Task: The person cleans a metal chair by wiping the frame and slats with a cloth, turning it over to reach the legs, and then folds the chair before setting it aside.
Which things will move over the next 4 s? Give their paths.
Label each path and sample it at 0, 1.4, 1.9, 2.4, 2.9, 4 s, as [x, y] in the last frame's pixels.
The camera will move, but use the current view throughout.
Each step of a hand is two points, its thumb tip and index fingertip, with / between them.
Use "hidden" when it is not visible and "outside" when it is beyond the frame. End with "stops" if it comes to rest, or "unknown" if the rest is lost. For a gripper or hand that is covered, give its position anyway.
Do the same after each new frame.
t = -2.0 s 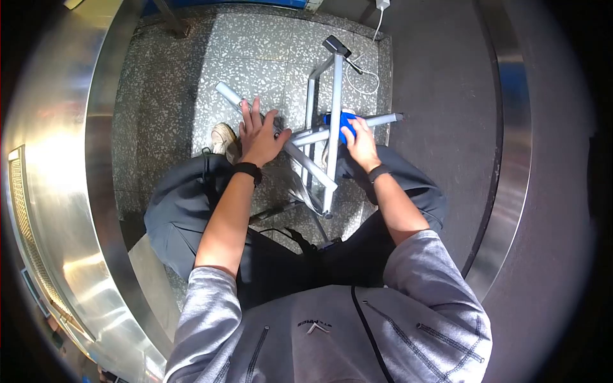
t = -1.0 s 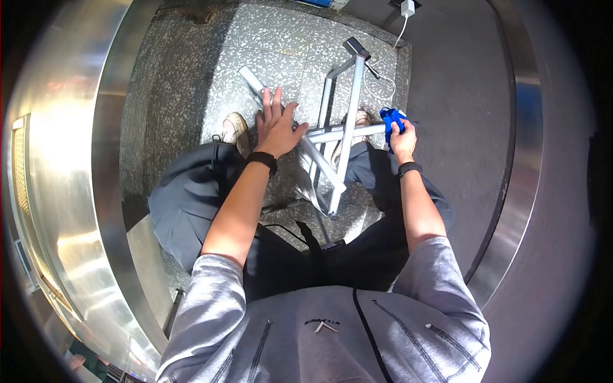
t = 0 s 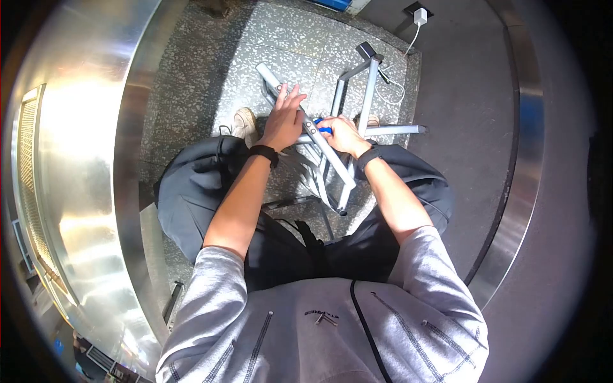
blue cleaning cloth: [323, 126] [327, 136] [301, 146] [323, 135] [324, 129] [380, 125]
gray slatted metal folding chair: [328, 144] [343, 134] [343, 138] [349, 143] [340, 136] [327, 131]
left hand: [301, 112]/[303, 95] [327, 140]/[324, 122] [308, 145]/[300, 133] [318, 145]/[315, 130] [329, 115]/[319, 106] [314, 21]/[296, 26]
right hand: [324, 134]/[318, 129] [383, 104]/[379, 93] [411, 101]/[406, 92] [416, 102]/[412, 89] [401, 108]/[405, 88] [383, 110]/[382, 92]

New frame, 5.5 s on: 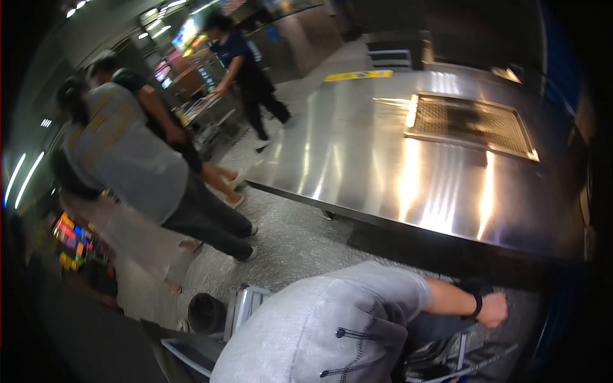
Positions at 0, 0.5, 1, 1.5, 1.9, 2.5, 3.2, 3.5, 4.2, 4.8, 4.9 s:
blue cleaning cloth: hidden outside [473, 372] [442, 382] [468, 372] [436, 382] outside outside outside outside outside
left hand: [494, 323]/[495, 317] [518, 350]/[519, 343] [511, 354]/[512, 347] [510, 350]/[513, 342] [512, 344]/[515, 336] [510, 350]/[513, 342] [511, 346]/[514, 339] stops
right hand: [460, 378]/[467, 381] outside [472, 368]/[471, 376] [440, 377]/[443, 381] [466, 367]/[467, 374] [426, 382]/outside outside outside [478, 382]/outside outside outside

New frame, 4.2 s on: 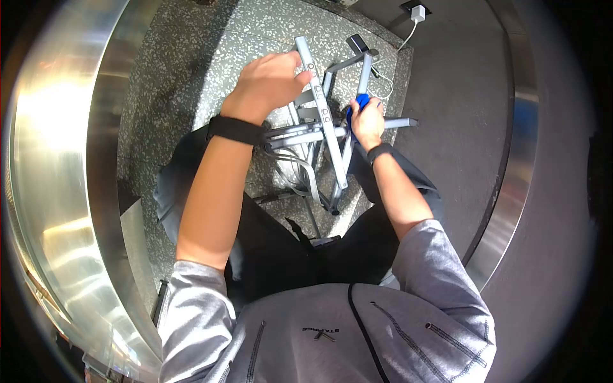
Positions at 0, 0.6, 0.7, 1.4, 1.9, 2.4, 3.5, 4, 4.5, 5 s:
blue cleaning cloth: [358, 107] [357, 118] [355, 130] [278, 26] [252, 26] [226, 14] [278, 45] [256, 60] [258, 98] [262, 93]
gray slatted metal folding chair: [321, 129] [320, 130] [321, 132] [314, 132] [314, 122] [349, 82] [369, 54] [342, 52] [373, 98] [397, 94]
left hand: [309, 74]/[293, 65] [307, 76]/[292, 66] [312, 80]/[297, 69] [289, 34]/[266, 12] [260, 22]/[234, 9] [234, 2]/outside [299, 43]/outside [279, 53]/[278, 16] [273, 95]/[283, 68] [269, 93]/[269, 59]
right hand: [353, 101]/[371, 103] [359, 98]/[370, 105] [355, 112]/[368, 115] [329, 68]/[341, 69] [316, 82]/[326, 81] [435, 16]/[443, 21] [471, 95]/[472, 84] [476, 122]/[433, 101] [496, 123]/[486, 128] [483, 180]/[481, 160]

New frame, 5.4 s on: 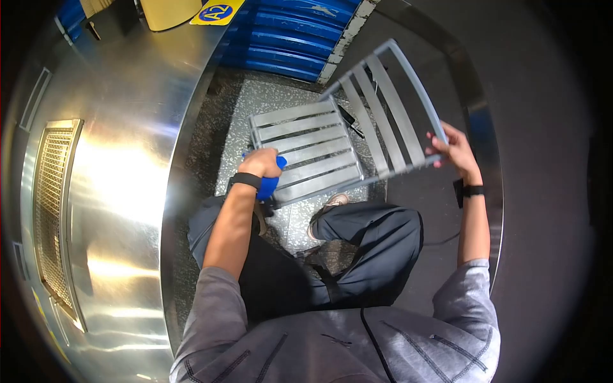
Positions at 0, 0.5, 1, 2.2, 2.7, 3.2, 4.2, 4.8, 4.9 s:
blue cleaning cloth: [270, 177] [301, 197] [299, 192] [309, 143] [440, 44] hidden hidden [313, 373] [305, 347]
gray slatted metal folding chair: [335, 142] [338, 122] [350, 110] [388, 82] [426, 111] [426, 111] [426, 111] hidden hidden
left hand: [276, 174]/[273, 156] [303, 198]/[305, 179] [324, 204]/[323, 181] [320, 139]/[307, 128] [445, 45]/[432, 35] unknown
right hand: [434, 139]/[434, 125] [427, 80]/[440, 76] [423, 75]/[427, 79] [441, 105]/[450, 106] [504, 182]/[503, 182] [496, 297]/[490, 298] unknown

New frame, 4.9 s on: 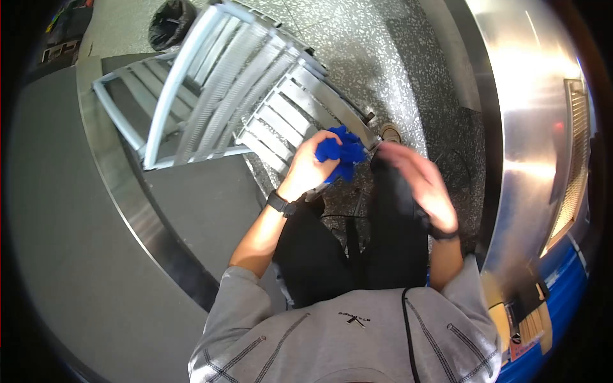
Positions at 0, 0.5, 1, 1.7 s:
blue cleaning cloth: [342, 153] [320, 123] [310, 131] [309, 149]
left hand: [336, 159]/[335, 138] [315, 131]/[313, 117] [307, 139]/[302, 126] [309, 156]/[303, 146]
right hand: [405, 163]/[398, 147] [429, 243]/[426, 252] [427, 233]/[422, 239] [441, 222]/[440, 224]

